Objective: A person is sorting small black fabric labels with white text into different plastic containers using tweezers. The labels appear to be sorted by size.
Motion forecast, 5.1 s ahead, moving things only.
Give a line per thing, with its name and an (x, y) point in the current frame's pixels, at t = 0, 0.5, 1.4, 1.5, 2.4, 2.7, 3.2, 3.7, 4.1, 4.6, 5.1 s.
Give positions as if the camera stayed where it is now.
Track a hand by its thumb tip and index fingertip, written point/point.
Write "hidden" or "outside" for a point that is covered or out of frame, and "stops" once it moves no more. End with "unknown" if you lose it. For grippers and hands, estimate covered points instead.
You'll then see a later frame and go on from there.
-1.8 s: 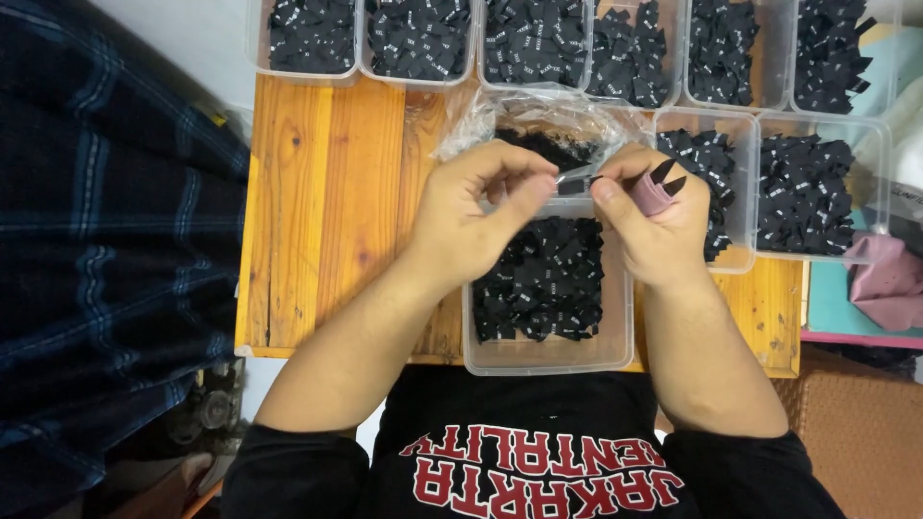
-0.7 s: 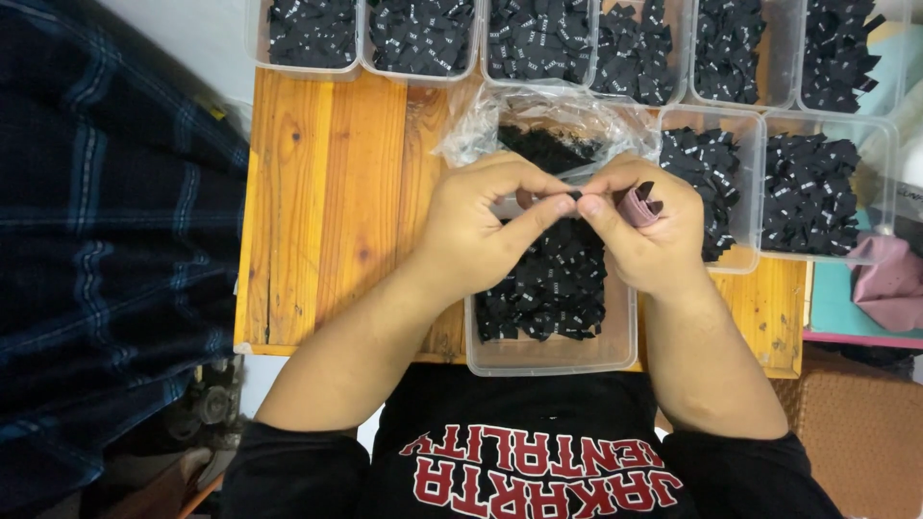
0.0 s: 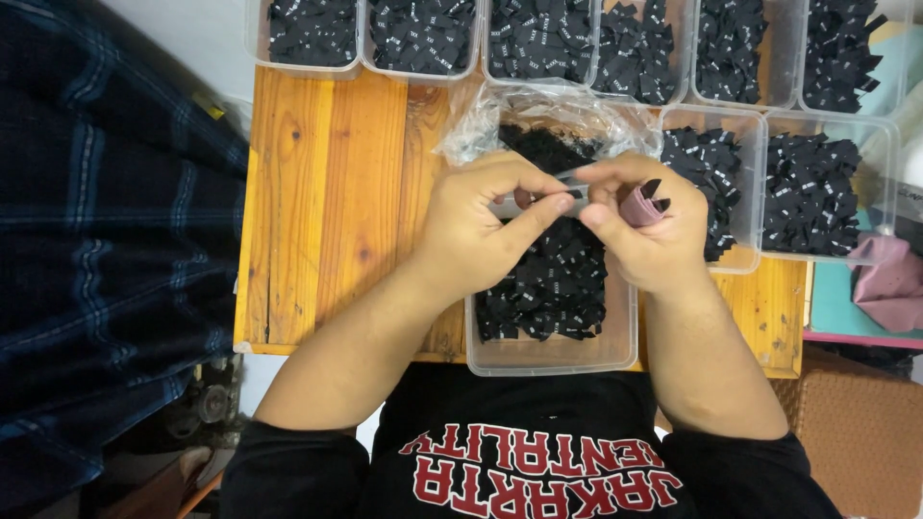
pink-handled thread snips: (645, 206) (651, 196) (641, 219) (629, 228) (642, 209) (645, 208) (644, 210) (638, 215) stops
left hand: (569, 194)/(570, 194) (573, 201)/(575, 198) (560, 185)/(556, 189) (573, 185)/(572, 184) (568, 202)/(578, 205) (565, 200)/(568, 210) (559, 199)/(562, 216) (559, 202)/(561, 218) (568, 209)/(573, 213) stops
right hand: (579, 202)/(582, 180) (591, 184)/(588, 190) (581, 185)/(591, 181) (573, 188)/(578, 188) (575, 197)/(581, 195) (583, 197)/(586, 197) (580, 201)/(591, 180) (578, 203)/(581, 199) (580, 202)/(585, 202) stops

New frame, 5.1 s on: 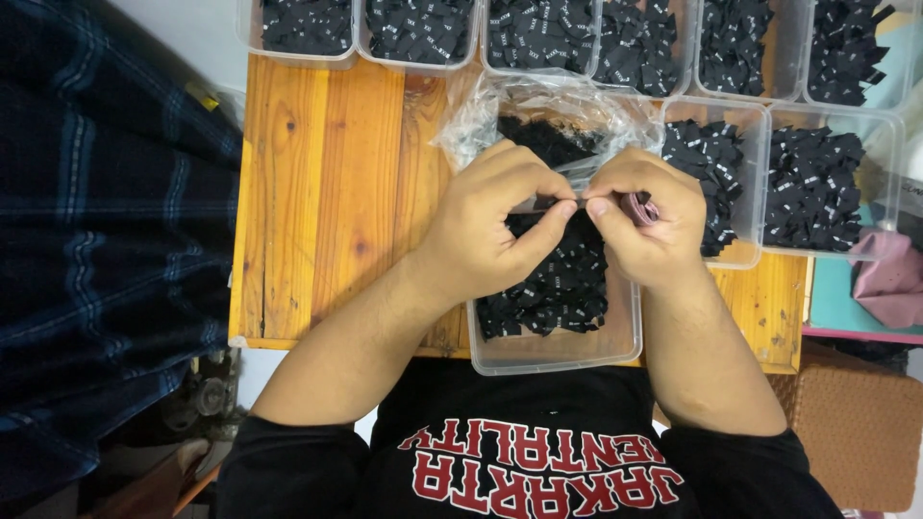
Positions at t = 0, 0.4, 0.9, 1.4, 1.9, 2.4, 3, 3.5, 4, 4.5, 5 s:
pink-handled thread snips: (639, 209) (633, 201) (583, 192) stops
small black fabric label: (580, 200) (556, 171) (542, 156) (547, 160) (546, 157) (544, 164) stops
left hand: (570, 200)/(576, 206) (548, 168)/(561, 161) (534, 163)/(539, 144) (537, 164)/(543, 153) (536, 165)/(542, 153) (538, 168)/(543, 158) stops
right hand: (586, 193)/(587, 194) (627, 224)/(609, 137) (578, 209)/(563, 170) (585, 203)/(566, 169) (581, 191)/(556, 171) (574, 192)/(551, 178) (570, 196)/(550, 178) (570, 195)/(548, 183) (572, 195)/(550, 183) stops

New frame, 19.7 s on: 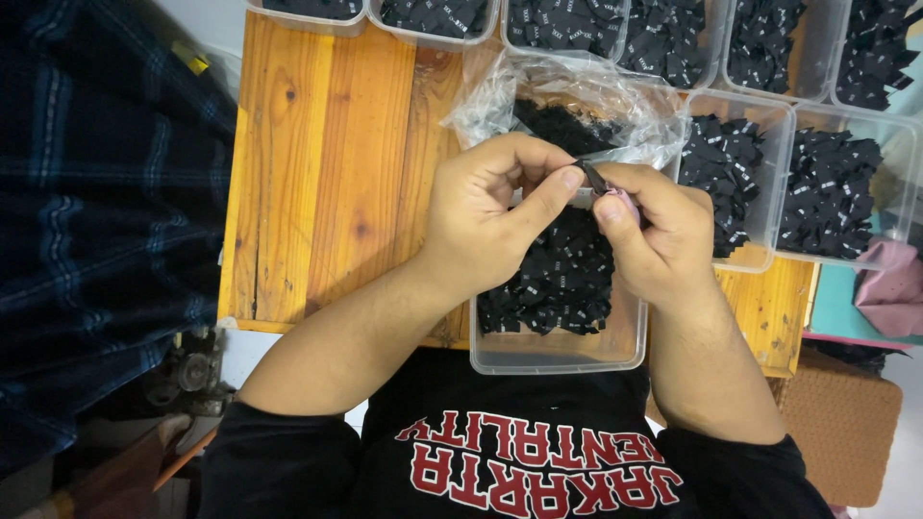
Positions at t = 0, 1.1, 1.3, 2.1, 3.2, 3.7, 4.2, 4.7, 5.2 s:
left hand: (575, 167)/(581, 164) (579, 170)/(585, 167) (577, 170)/(583, 167) (581, 171)/(584, 168) (584, 172)/(590, 172) (578, 163)/(586, 145) (576, 165)/(576, 155) (573, 162)/(579, 160) (570, 161)/(576, 162)

